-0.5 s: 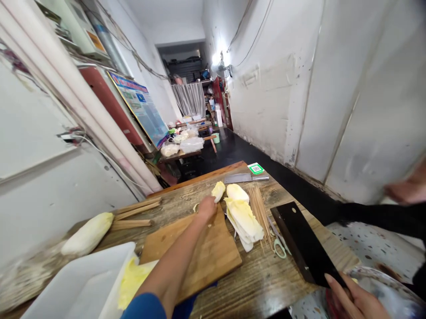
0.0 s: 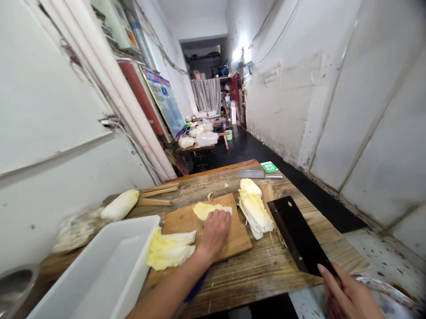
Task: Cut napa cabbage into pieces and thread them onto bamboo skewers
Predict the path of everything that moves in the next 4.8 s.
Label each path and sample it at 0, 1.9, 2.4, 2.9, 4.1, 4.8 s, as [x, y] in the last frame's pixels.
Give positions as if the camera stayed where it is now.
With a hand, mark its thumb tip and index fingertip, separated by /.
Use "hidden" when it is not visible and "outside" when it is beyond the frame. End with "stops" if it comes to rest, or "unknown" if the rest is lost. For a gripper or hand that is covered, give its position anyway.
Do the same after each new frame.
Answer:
black cleaver: [301, 237] [215, 219] [210, 216] [262, 249] [332, 250] [268, 201]
small napa cabbage leaf: [210, 211] [211, 226] [212, 225] [216, 220] [219, 209] hidden
broad pale napa cabbage piece: hidden hidden hidden [197, 230] [170, 259] [170, 259]
left hand: [224, 218]/[226, 217] [223, 240]/[226, 236] [223, 241]/[226, 236] [220, 237]/[222, 236] [228, 222]/[231, 221] [219, 274]/[230, 261]
right hand: [319, 269]/[315, 267] [232, 224]/[238, 229] [225, 221]/[231, 224] [289, 255]/[296, 265] [356, 293]/[356, 291] [285, 233]/[284, 219]

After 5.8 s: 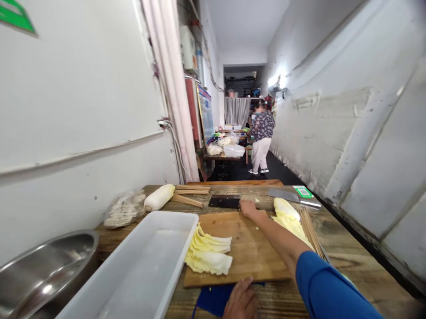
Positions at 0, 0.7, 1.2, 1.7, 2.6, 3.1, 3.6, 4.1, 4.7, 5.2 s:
bamboo skewer: hidden hidden hidden [326, 253] [296, 317] outside outside outside outside outside
broad pale napa cabbage piece: [210, 262] [210, 262] [210, 262] [213, 262] [246, 304] outside outside outside outside outside
left hand: [250, 305]/[258, 300] [252, 311]/[261, 304] [253, 311]/[262, 303] [212, 281]/[217, 266] [245, 283]/[243, 271] outside/[247, 316] outside outside outside outside
right hand: [234, 208]/[237, 205] [319, 238]/[323, 241] unknown

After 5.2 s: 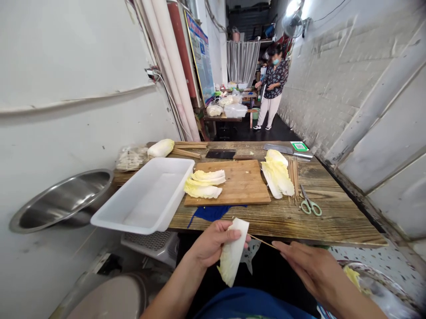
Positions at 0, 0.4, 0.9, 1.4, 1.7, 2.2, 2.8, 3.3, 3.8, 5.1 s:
bamboo skewer: [262, 241] [263, 245] [264, 247] [265, 245] [265, 249] [265, 255] [265, 254] [268, 255] [272, 254] [264, 237]
broad pale napa cabbage piece: [233, 251] [233, 254] [237, 257] [240, 256] [244, 261] [246, 270] [246, 268] [248, 266] [249, 268] [260, 255]
left hand: [243, 233]/[246, 233] [244, 238]/[246, 238] [248, 243]/[251, 242] [252, 244]/[255, 241] [259, 249]/[259, 248] [259, 259]/[262, 257] [261, 258]/[264, 253] [265, 258]/[265, 257] [263, 253]/[264, 253] [269, 247]/[270, 239]
right hand: [289, 255]/[271, 246] [292, 260]/[270, 249] [293, 263]/[272, 254] [299, 261]/[270, 247] [290, 263]/[266, 248] [295, 273]/[261, 249] [293, 271]/[261, 252] [292, 268]/[266, 257] [283, 261]/[273, 262] [284, 250]/[269, 246]

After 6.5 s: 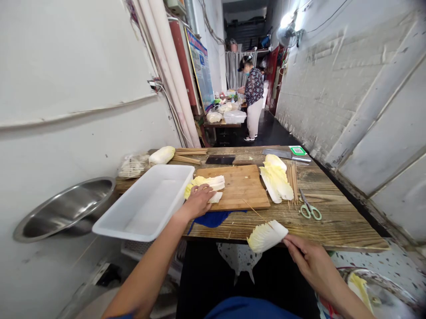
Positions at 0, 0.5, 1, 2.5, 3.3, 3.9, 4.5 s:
small napa cabbage leaf: hidden hidden hidden [271, 188] [267, 197] [263, 195] [266, 190]
bamboo skewer: [274, 229] [333, 240] [339, 243] [329, 239] stops
broad pale napa cabbage piece: [267, 236] [317, 242] [322, 242] [311, 238] stops
left hand: [210, 203]/[218, 194] [272, 198]/[274, 197] [275, 193]/[272, 193] [270, 190]/[274, 186] [271, 199]/[278, 198] [264, 211]/[266, 205] [267, 199]/[272, 198]
right hand: [286, 240]/[275, 237] [344, 259]/[336, 253] [350, 260]/[340, 255] [338, 249]/[324, 245] [338, 250]/[325, 246] [338, 250]/[326, 247] [336, 249]/[322, 245]

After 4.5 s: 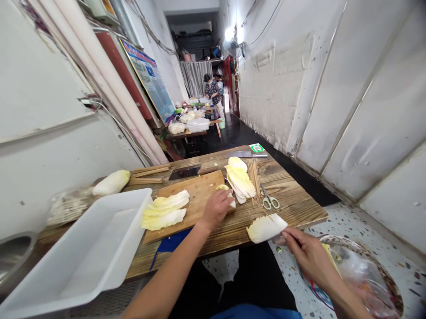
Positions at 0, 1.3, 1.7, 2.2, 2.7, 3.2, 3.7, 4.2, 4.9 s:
small napa cabbage leaf: [227, 194] [194, 243] [196, 211] [199, 221] [188, 238] [194, 283] [192, 277] [231, 190] [228, 193]
bamboo skewer: [277, 224] [236, 236] [244, 233] [239, 237] [242, 234] [242, 227] [237, 236] [273, 214] [269, 223]
broad pale napa cabbage piece: [266, 228] [229, 247] [234, 241] [231, 247] [232, 240] [234, 223] [227, 229] [260, 214] [257, 225]
left hand: [229, 203]/[234, 200] [197, 219]/[198, 212] [197, 212]/[199, 208] [191, 242]/[193, 231] [184, 239]/[186, 232] [190, 240]/[191, 244] [196, 233]/[196, 235] [235, 191]/[237, 192] [203, 213]/[206, 203]
right hand: [283, 233]/[276, 232] [243, 246]/[245, 257] [249, 244]/[245, 245] [245, 246]/[243, 254] [247, 243]/[243, 243] [241, 235]/[242, 218] [237, 234]/[237, 226] [277, 227]/[274, 227] [272, 232]/[269, 231]

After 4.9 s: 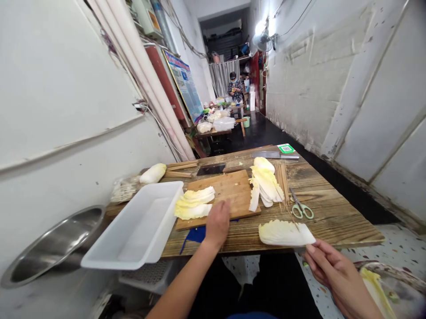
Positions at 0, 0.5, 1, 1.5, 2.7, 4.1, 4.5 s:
bamboo skewer: [302, 235] [276, 239] [266, 236] [256, 238] [249, 248] [253, 261] [254, 259]
broad pale napa cabbage piece: [286, 234] [265, 242] [256, 239] [247, 249] [256, 271] [261, 294] [259, 304]
narrow napa cabbage piece: [194, 212] [197, 210] [189, 196] [204, 227] [203, 250] [208, 265] [208, 262]
left hand: [227, 212]/[231, 202] [200, 215]/[204, 206] [191, 196]/[195, 192] [207, 205]/[212, 209] [212, 230]/[218, 232] [221, 245]/[226, 249] [219, 239]/[225, 243]
right hand: [305, 246]/[301, 244] [282, 248]/[279, 253] [270, 243]/[270, 249] [259, 241]/[268, 254] [266, 259]/[275, 274] [257, 270]/[262, 281] [247, 261]/[234, 258]

